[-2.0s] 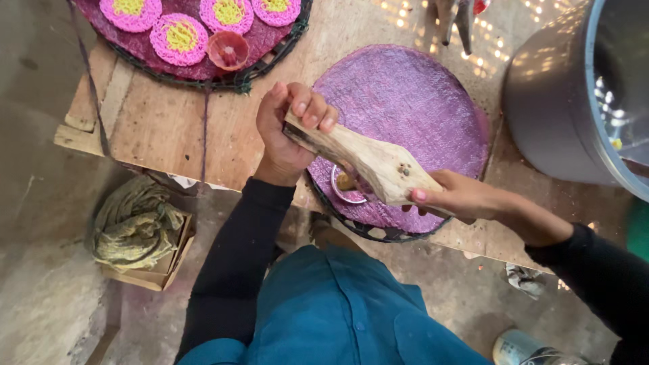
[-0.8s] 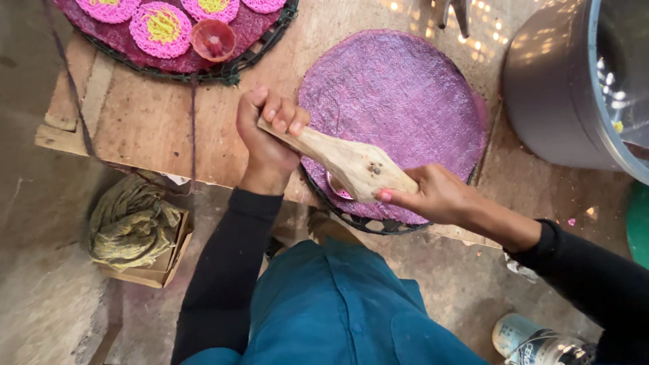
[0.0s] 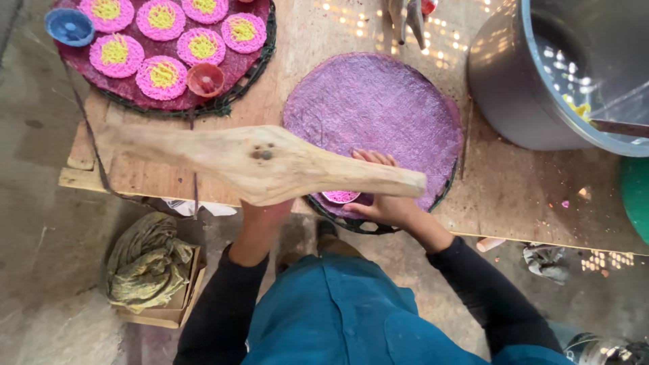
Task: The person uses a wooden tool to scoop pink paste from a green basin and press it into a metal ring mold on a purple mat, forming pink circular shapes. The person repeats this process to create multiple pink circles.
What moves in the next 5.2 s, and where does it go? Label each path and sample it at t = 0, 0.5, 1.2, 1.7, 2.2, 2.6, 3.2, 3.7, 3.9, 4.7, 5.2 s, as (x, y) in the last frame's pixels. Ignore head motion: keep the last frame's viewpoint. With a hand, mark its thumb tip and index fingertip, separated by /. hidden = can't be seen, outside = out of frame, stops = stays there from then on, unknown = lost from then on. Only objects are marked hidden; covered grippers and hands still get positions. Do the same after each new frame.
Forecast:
wooden press handle with white plunger: (264, 160) (198, 191) (482, 308) outside outside outside outside outside outside outside outside
wooden press handle with brass barrel: hidden hidden (461, 305) (460, 273) outside outside outside outside outside outside outside
metal ring mold: (341, 187) (394, 183) (404, 190) stops
left hand: (243, 166)/(266, 147) (243, 192)/(231, 177) (451, 291)/(459, 277) (463, 306)/(478, 280) outside outside outside outside outside outside outside
right hand: (347, 207)/(356, 156) (378, 208)/(412, 150) (540, 197)/(535, 164) outside outside outside outside outside outside outside outside

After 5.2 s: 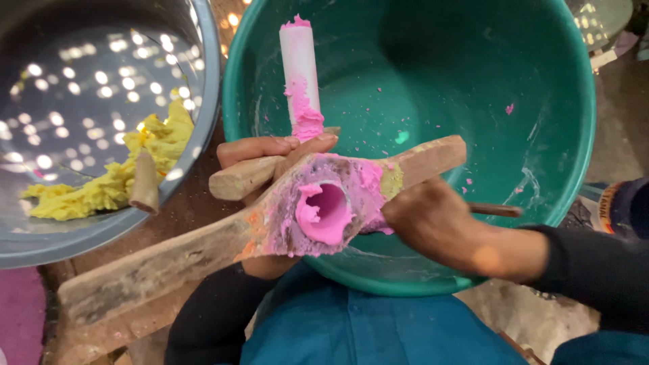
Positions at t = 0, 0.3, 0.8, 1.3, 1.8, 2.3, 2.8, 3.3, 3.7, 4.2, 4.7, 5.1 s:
wooden press handle with white plunger: (294, 147) (308, 142) (378, 144) (319, 90) (353, 110) (297, 55) (308, 61) (320, 235) outside outside outside outside
wooden press handle with brass barrel: (319, 208) (343, 204) (402, 209) (359, 143) (396, 168) (346, 99) (363, 106) outside outside outside outside outside
thin wooden scoop stick with pink paste: (456, 210) (486, 242) (556, 211) (610, 243) (609, 218) (571, 189) (475, 199) (475, 235) (494, 239) hidden hidden hidden
left hand: (351, 181)/(326, 141) (374, 189)/(351, 145) (427, 198)/(421, 188) (380, 153)/(376, 116) (439, 159)/(407, 135) (380, 103)/(364, 61) (356, 113)/(328, 82) (154, 351)/(92, 319) outside outside outside outside
right hand: (402, 216)/(396, 214) (526, 263)/(517, 234) (560, 233)/(549, 198) (599, 258)/(594, 216) (517, 212)/(521, 183) (556, 187)/(573, 172) (471, 204)/(474, 189) (480, 230)/(468, 209) (399, 338)/(346, 297) outside outside outside

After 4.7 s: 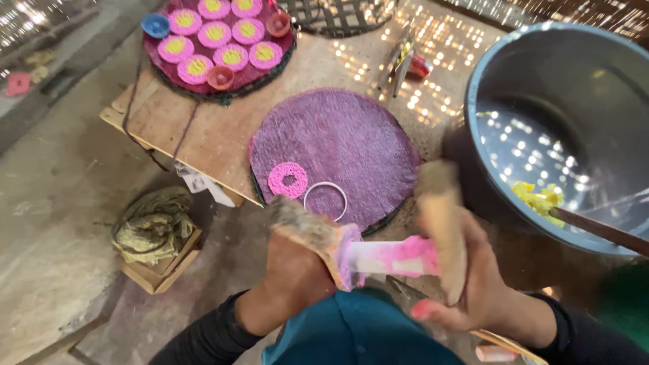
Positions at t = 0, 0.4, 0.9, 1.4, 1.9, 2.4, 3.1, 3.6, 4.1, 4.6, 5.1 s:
wooden press handle with white plunger: (442, 243) (387, 200) (364, 156) (339, 163) (351, 162) (320, 164) (309, 125) (276, 139) (375, 141) (449, 138) (430, 142)
wooden press handle with brass barrel: (330, 248) (345, 204) (326, 168) (312, 171) (328, 173) (300, 174) (289, 150) (317, 147) (340, 144) (418, 132) (401, 136)
metal ring mold: (324, 202) (324, 202) (324, 202) (324, 202) (324, 202) (324, 202) (324, 202) (366, 172) (366, 178) (365, 185) (329, 186)
left hand: (361, 273)/(347, 251) (373, 227)/(367, 200) (235, 76)/(286, 67) (258, 98)/(271, 104) (277, 107)/(287, 114) (247, 107)/(259, 114) (314, 153)/(311, 121) (252, 132)/(283, 123) (342, 165)/(336, 142) (373, 215)/(375, 208) (308, 218)/(314, 210)
right hand: (419, 312)/(437, 212) (412, 251)/(395, 185) (429, 201)/(416, 204) (379, 197)/(383, 208) (384, 191)/(401, 205) (348, 191)/(368, 208) (343, 209)/(343, 196) (360, 199)/(380, 151) (375, 213)/(369, 201) (407, 189)/(411, 179) (406, 199)/(407, 187)

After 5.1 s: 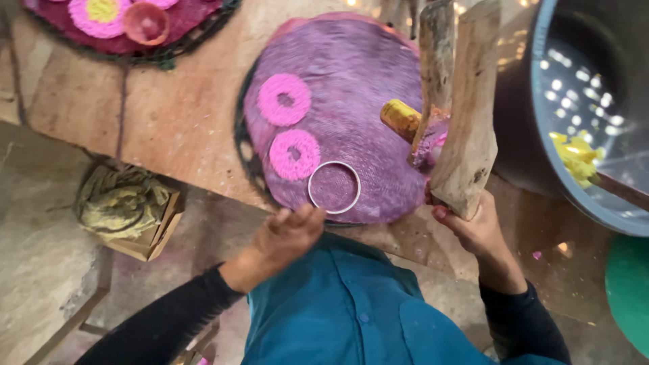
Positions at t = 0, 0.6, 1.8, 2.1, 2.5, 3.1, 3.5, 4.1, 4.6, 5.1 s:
wooden press handle with white plunger: (469, 132) (356, 180) (329, 165) (330, 176) (341, 155) (231, 154) (255, 189) (429, 292) outside outside
wooden press handle with brass barrel: (428, 122) (317, 187) (306, 174) (307, 191) (303, 159) (321, 164) (332, 167) (367, 309) (472, 327) outside
metal ring mold: (334, 188) (293, 188) (293, 188) (293, 188) (317, 183) (350, 175) (376, 207) stops
left hand: (312, 228)/(318, 217) (170, 105)/(236, 123) (215, 91)/(227, 121) (210, 97)/(233, 120) (329, 172)/(332, 137) (267, 176)/(251, 149) (283, 197)/(272, 160) (371, 263)/(369, 253) (474, 335)/(510, 312) outside
right hand: (436, 213)/(435, 190) (427, 214)/(416, 202) (366, 196)/(391, 190) (378, 201)/(412, 223) (395, 191)/(376, 204) (353, 209)/(378, 139) (401, 221)/(440, 164) (452, 237)/(487, 222) outside outside

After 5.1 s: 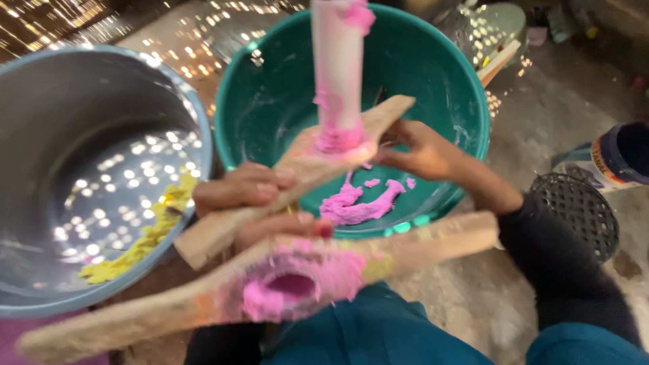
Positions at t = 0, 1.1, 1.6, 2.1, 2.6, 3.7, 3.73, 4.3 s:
wooden press handle with white plunger: (319, 157) (292, 109) (294, 99) (293, 83) (308, 61) (285, 47) (283, 43) (290, 66)
wooden press handle with brass barrel: (289, 284) (313, 171) (314, 151) (318, 122) (346, 104) (315, 80) (309, 77) (323, 108)
thin wooden scoop stick with pink paste: (370, 127) (454, 156) (438, 180) (431, 127) (489, 103) (410, 167) (411, 169) (397, 156)
left hand: (324, 256)/(317, 216) (336, 142)/(317, 118) (327, 114)/(298, 99) (354, 131)/(329, 94) (364, 95)/(352, 81) (340, 71)/(318, 47) (339, 73)/(317, 48) (338, 92)/(320, 63)
right hand: (374, 153)/(366, 135) (382, 190)/(377, 177) (434, 182)/(428, 178) (445, 152)/(430, 117) (420, 119)/(405, 103) (424, 206)/(414, 169) (430, 203)/(420, 168) (396, 176)/(394, 154)

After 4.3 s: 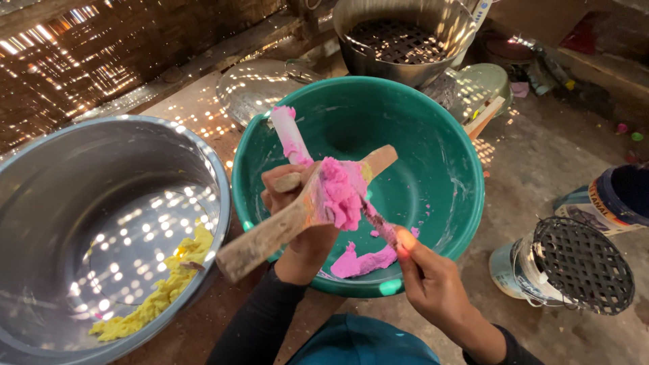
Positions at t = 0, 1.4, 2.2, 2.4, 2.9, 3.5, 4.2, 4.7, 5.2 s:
wooden press handle with white plunger: (294, 162) outside outside outside (108, 348) (131, 341) outside outside outside
wooden press handle with brass barrel: (324, 198) outside outside outside outside outside outside outside outside
thin wooden scoop stick with pink paste: (398, 238) outside hidden hidden hidden hidden hidden hidden hidden
left hand: (339, 182)/(320, 160) outside outside outside outside outside outside outside outside
right hand: (401, 253)/(398, 230) outside outside outside outside outside outside outside outside

